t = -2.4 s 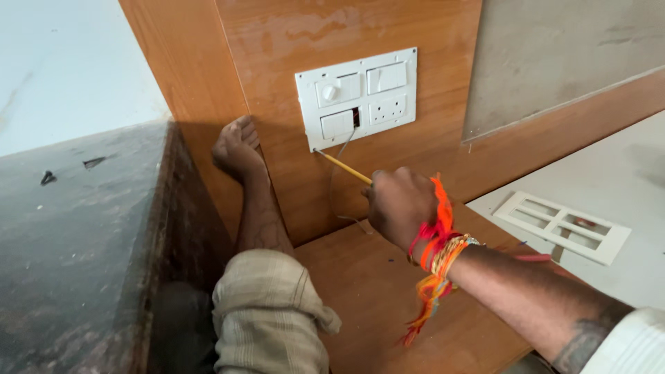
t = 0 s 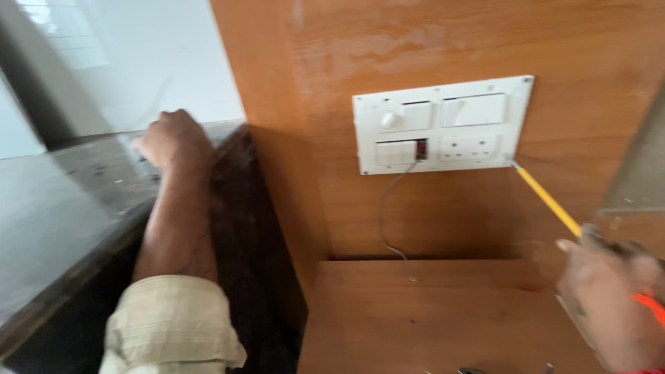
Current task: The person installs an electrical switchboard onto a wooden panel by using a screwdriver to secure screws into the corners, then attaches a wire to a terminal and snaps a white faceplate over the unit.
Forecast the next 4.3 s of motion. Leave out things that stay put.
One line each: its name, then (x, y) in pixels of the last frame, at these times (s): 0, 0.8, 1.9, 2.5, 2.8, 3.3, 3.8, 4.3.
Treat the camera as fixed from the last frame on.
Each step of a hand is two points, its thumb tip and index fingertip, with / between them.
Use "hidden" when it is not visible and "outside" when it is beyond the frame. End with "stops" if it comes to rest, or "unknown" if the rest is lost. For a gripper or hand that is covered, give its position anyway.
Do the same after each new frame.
yellow screwdriver with green handle: (564, 217) (573, 235) (589, 289) (577, 264) (575, 259) (570, 238) (569, 235) (556, 226)
small dark screw: hidden hidden (514, 201) (529, 179) (523, 175) (516, 168) (510, 166) (505, 169)
left hand: (181, 131)/(181, 133) (442, 173)/(454, 174) (508, 194)/(517, 189) (528, 194)/(542, 198) (525, 193)/(540, 196) (524, 192)/(543, 191) (530, 194)/(548, 198) (530, 196)/(547, 195)
right hand: (590, 243)/(605, 233) (582, 259)/(603, 255) (610, 341)/(633, 327) (589, 302)/(605, 287) (586, 293)/(600, 279) (594, 287)/(590, 258) (579, 266)/(603, 253) (592, 271)/(602, 253)

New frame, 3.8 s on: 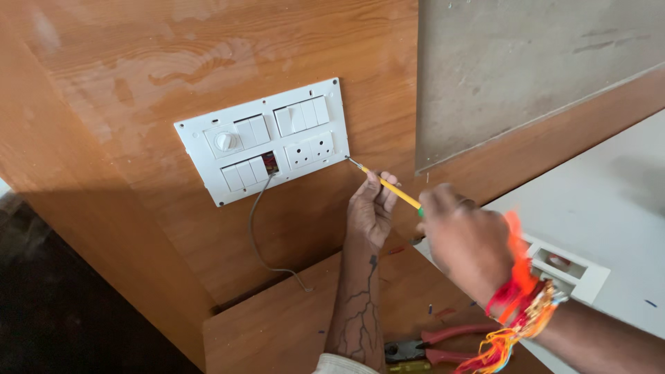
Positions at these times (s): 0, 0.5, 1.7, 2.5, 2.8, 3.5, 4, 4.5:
yellow screwdriver with green handle: (407, 198) (397, 194) (397, 188) (401, 190) (399, 187) (399, 190) stops
small dark screw: (347, 157) (344, 161) (340, 162) (342, 164) (342, 163) (341, 167) (341, 170) (338, 164)
right hand: (422, 219)/(432, 203) (430, 219)/(431, 203) (412, 197)/(432, 218) (416, 206)/(427, 197) (408, 189)/(436, 208) (410, 200)/(429, 201) (411, 201)/(425, 211) (413, 198)/(438, 214)

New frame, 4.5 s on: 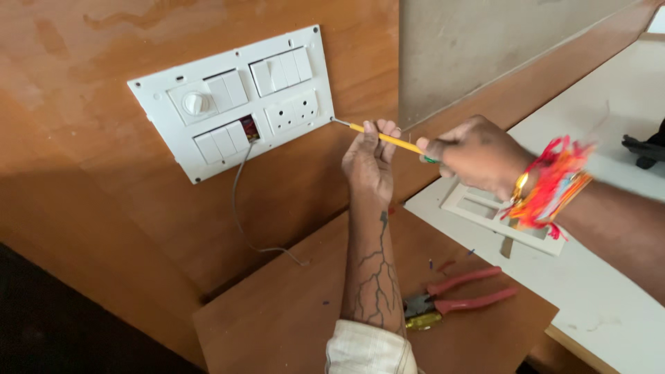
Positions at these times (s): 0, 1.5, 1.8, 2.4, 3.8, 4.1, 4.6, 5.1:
yellow screwdriver with green handle: (406, 145) (401, 141) (401, 135) (410, 141) (398, 137) (405, 130) (402, 144) (388, 154)
left hand: (366, 123)/(380, 123) (324, 124)/(336, 130) (330, 112)/(335, 143) (324, 115)/(328, 145) (321, 118)/(321, 139) (323, 116)/(320, 139) (323, 128)/(312, 148) outside
right hand: (420, 150)/(446, 167) (421, 156)/(423, 128) (419, 134)/(434, 143) (428, 149)/(443, 153) (409, 149)/(421, 143) (423, 145)/(436, 131) (408, 163)/(433, 169) (398, 174)/(413, 176)

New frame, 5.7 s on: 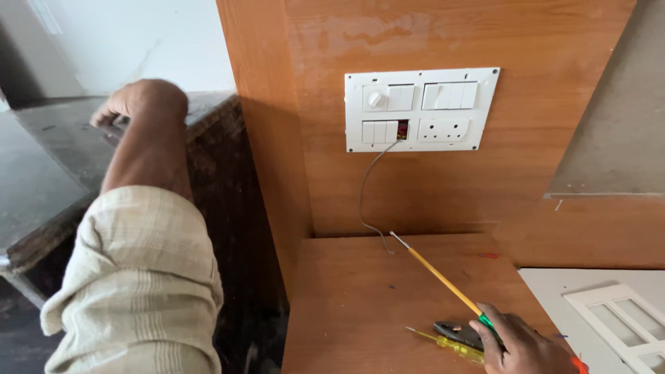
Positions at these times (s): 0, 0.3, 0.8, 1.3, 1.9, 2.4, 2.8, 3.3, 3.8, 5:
yellow screwdriver with green handle: (459, 294) (457, 296) (460, 302) (460, 298) (460, 298) (472, 296) (489, 296) (474, 260) (444, 227) (376, 157)
small dark screw: hidden hidden hidden hidden hidden hidden hidden hidden (381, 135) (320, 88)
left hand: (161, 120)/(137, 121) (156, 117)/(145, 112) (152, 109)/(139, 110) (144, 119)/(129, 112) (346, 93)/(354, 94) (361, 129)/(370, 127) (366, 129)/(372, 133) (377, 131)/(386, 133) (382, 130)/(391, 133) (357, 116)/(369, 112)
right hand: (475, 322)/(486, 304) (474, 325)/(485, 305) (477, 330)/(486, 308) (477, 326)/(485, 304) (479, 327)/(488, 313) (492, 323)/(503, 307) (508, 330)/(518, 314) (490, 295)/(504, 283) (452, 261)/(470, 243) (389, 187)/(393, 173)

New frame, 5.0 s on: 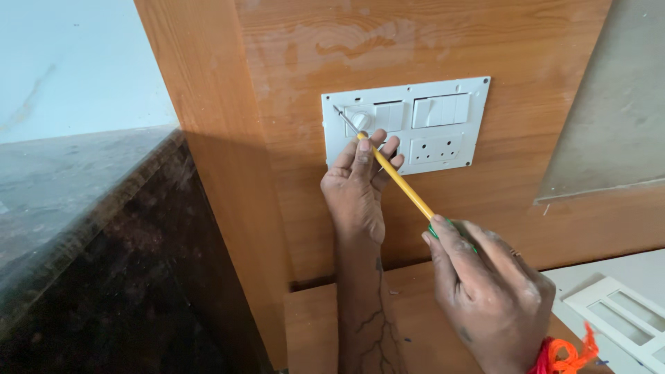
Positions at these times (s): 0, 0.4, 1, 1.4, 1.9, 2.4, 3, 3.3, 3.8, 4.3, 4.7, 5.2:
yellow screwdriver with green handle: (414, 197) (406, 193) (372, 154) (360, 156) (341, 159) (313, 165) (286, 125) (307, 122) (345, 105) (345, 115) (335, 97) (343, 113)
small dark screw: (338, 110) (327, 107) (300, 109) hidden hidden hidden (301, 111) (301, 110) (309, 107) (296, 107) (302, 109) (306, 114)
left hand: (363, 141)/(372, 135) (361, 141)/(366, 127) (352, 136)/(354, 111) (343, 137)/(330, 115) (304, 132)/(311, 108) (311, 129)/(329, 109) (302, 108)/(314, 96) (303, 110)/(316, 97) (313, 114)/(323, 97) (306, 126)/(308, 99) (305, 134)/(313, 104) (320, 141)/(317, 105)
right hand: (436, 236)/(444, 218) (430, 228)/(434, 214) (419, 188)/(400, 171) (297, 173)/(321, 158) (132, 247)/(206, 230) (301, 173)/(281, 117) (363, 150)/(367, 130) (375, 141)/(388, 123) (380, 130)/(402, 109) (406, 144)/(417, 131) (381, 133)/(392, 122) (353, 133)/(366, 120)

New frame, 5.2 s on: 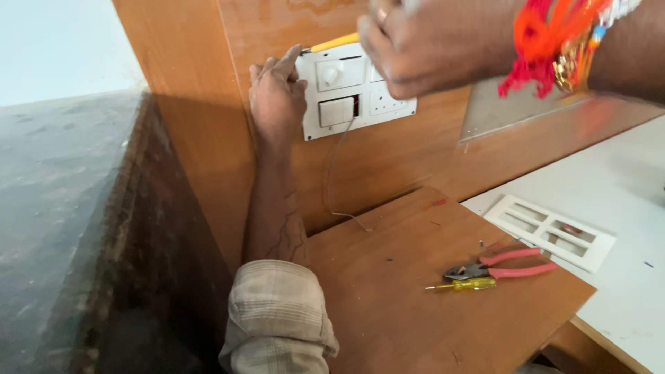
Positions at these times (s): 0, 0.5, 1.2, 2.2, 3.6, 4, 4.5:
yellow screwdriver with green handle: (354, 37) (336, 53) (341, 34) (360, 39) (364, 42) (369, 45) (363, 40)
small dark screw: (302, 51) (286, 63) (292, 49) (298, 50) (303, 40) (301, 42) (298, 52)
left hand: (303, 86)/(299, 49) (282, 77)/(283, 61) (233, 86)/(227, 88) (240, 92)/(237, 91) (244, 94)/(241, 88) (240, 92)/(236, 83) (236, 104)/(229, 92)
right hand: (364, 53)/(374, 42) (363, 63)/(375, 49) (387, 60)/(397, 39) (383, 52)/(405, 30) (413, 67)/(431, 43) (384, 52)/(410, 57) (402, 55)/(414, 45)

